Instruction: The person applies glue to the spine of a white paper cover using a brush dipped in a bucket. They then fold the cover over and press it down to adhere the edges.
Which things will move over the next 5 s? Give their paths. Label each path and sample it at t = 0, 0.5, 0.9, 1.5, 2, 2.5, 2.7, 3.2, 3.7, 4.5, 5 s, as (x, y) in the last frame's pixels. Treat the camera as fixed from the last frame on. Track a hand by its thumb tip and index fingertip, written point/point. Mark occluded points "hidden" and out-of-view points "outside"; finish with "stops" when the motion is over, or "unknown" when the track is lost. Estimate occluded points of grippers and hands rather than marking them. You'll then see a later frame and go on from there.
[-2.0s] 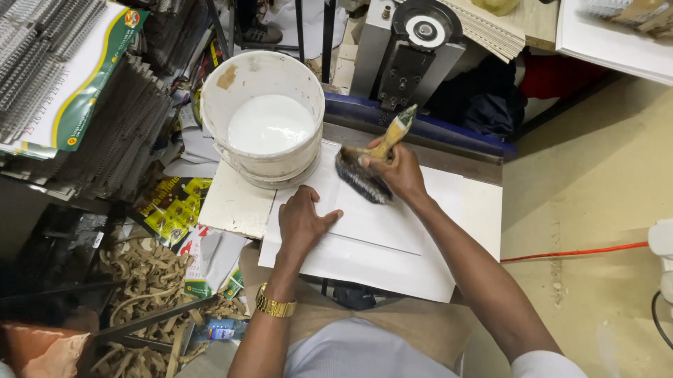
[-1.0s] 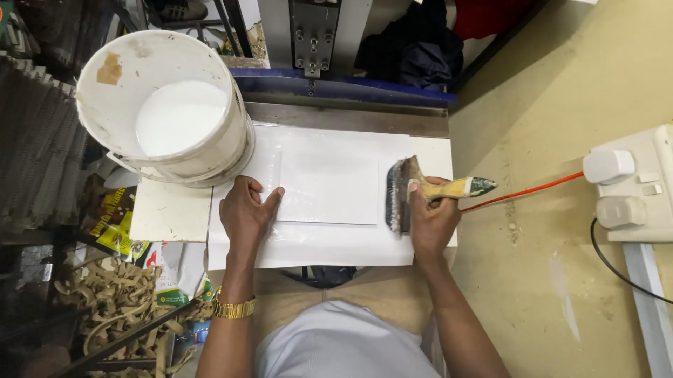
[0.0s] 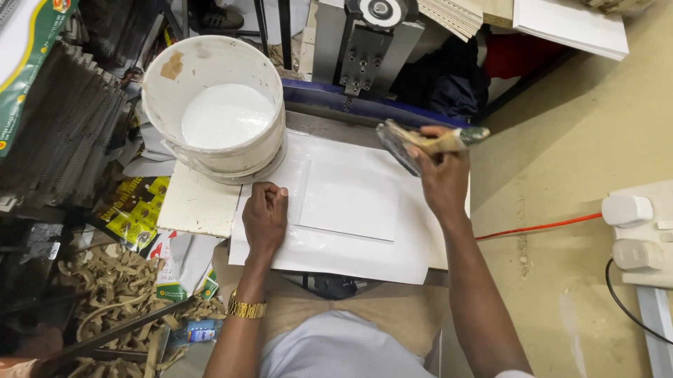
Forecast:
wide wooden-handled glue brush: (423, 145) (353, 121) stops
small white paper sheet: (348, 201) (348, 201) (348, 201) (348, 201) (350, 200) (333, 197) (328, 195) (326, 194) (326, 193) (299, 241) outside
left hand: (286, 191)/(279, 194) (278, 196)/(283, 206) (274, 201)/(282, 211) (276, 199)/(284, 211) (277, 198)/(285, 209) (274, 197)/(284, 208) (274, 197)/(285, 209) (274, 198)/(286, 211) (267, 202)/(285, 213) (247, 202)/(262, 211) (258, 209)/(277, 215)
right hand: (409, 147)/(422, 135) (357, 120)/(373, 108) (408, 187)/(407, 181) (408, 221)/(402, 204) (415, 224)/(398, 199) (337, 212)/(320, 195) (321, 213)/(316, 191) (308, 210)/(318, 188) (325, 183)/(342, 168) (285, 240)/(277, 221) outside

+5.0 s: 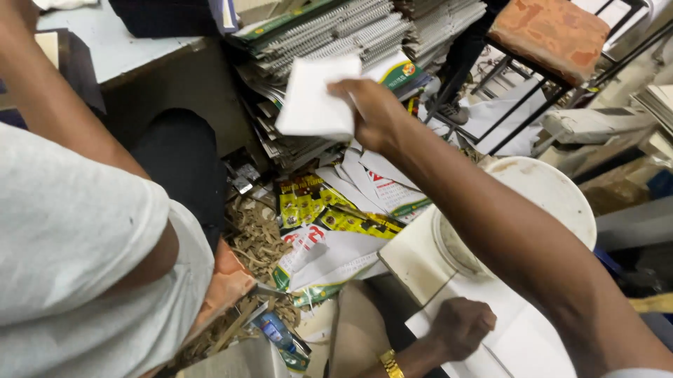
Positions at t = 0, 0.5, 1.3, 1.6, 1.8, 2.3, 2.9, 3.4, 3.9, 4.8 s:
wide wooden-handled glue brush: (652, 306) (652, 306) (622, 305) (645, 366) (592, 340) outside outside outside outside (617, 332)
right hand: (331, 86)/(327, 79) (296, 242)/(284, 230) (600, 305)/(632, 301) (614, 355)/(627, 346) (577, 336)/(588, 322) (636, 363)/(652, 367) outside outside outside (600, 324)/(615, 319)

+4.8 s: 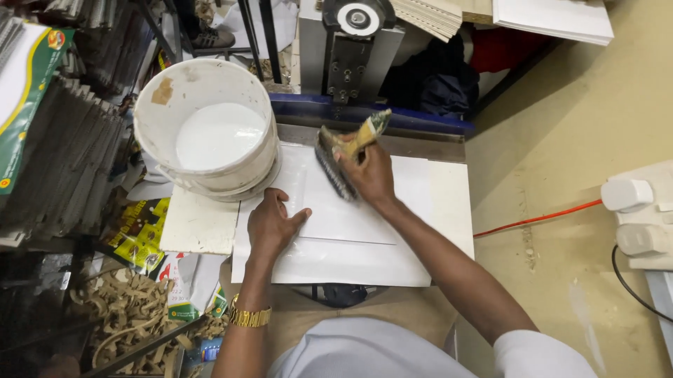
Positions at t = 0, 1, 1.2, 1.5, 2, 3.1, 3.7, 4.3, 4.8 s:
wide wooden-handled glue brush: (348, 151) (436, 199) (420, 184) (420, 142) (338, 126) stops
small white paper sheet: (347, 206) (347, 206) (347, 206) (347, 206) (347, 206) (341, 204) (325, 202) (326, 205) (322, 200)
left hand: (307, 212)/(285, 201) (304, 209)/(287, 204) (303, 207)/(286, 202) (284, 196)/(281, 198) (273, 200)/(277, 202) (271, 198)/(279, 202) (269, 196)/(279, 201) (267, 199)/(278, 203) (264, 199)/(278, 204)
right hand: (335, 155)/(344, 142) (424, 193)/(441, 186) (409, 181)/(426, 175) (401, 148)/(416, 133) (364, 141)/(373, 121) (398, 216)/(378, 200) (319, 237)/(311, 207) (348, 197)/(359, 181) (312, 204)/(316, 189)

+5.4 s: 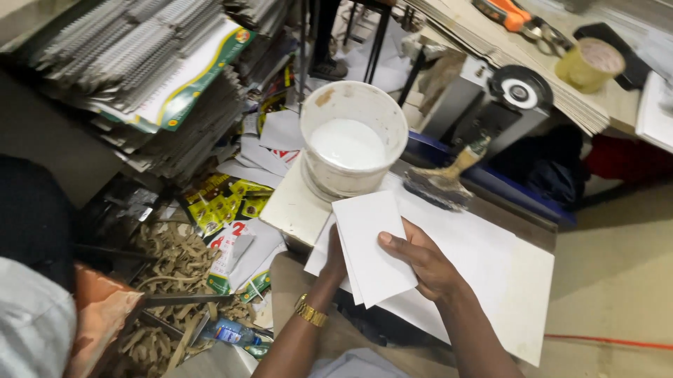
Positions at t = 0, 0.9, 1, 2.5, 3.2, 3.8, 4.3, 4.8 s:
wide wooden-handled glue brush: (446, 178) (446, 178) (446, 178) (455, 201) (484, 238) (447, 194) (497, 245) (448, 295)
right hand: (381, 235)/(366, 226) outside outside (448, 200)/(454, 181) (487, 228)/(492, 223) (438, 196)/(447, 188) (492, 238)/(501, 239) (447, 287)/(447, 283)

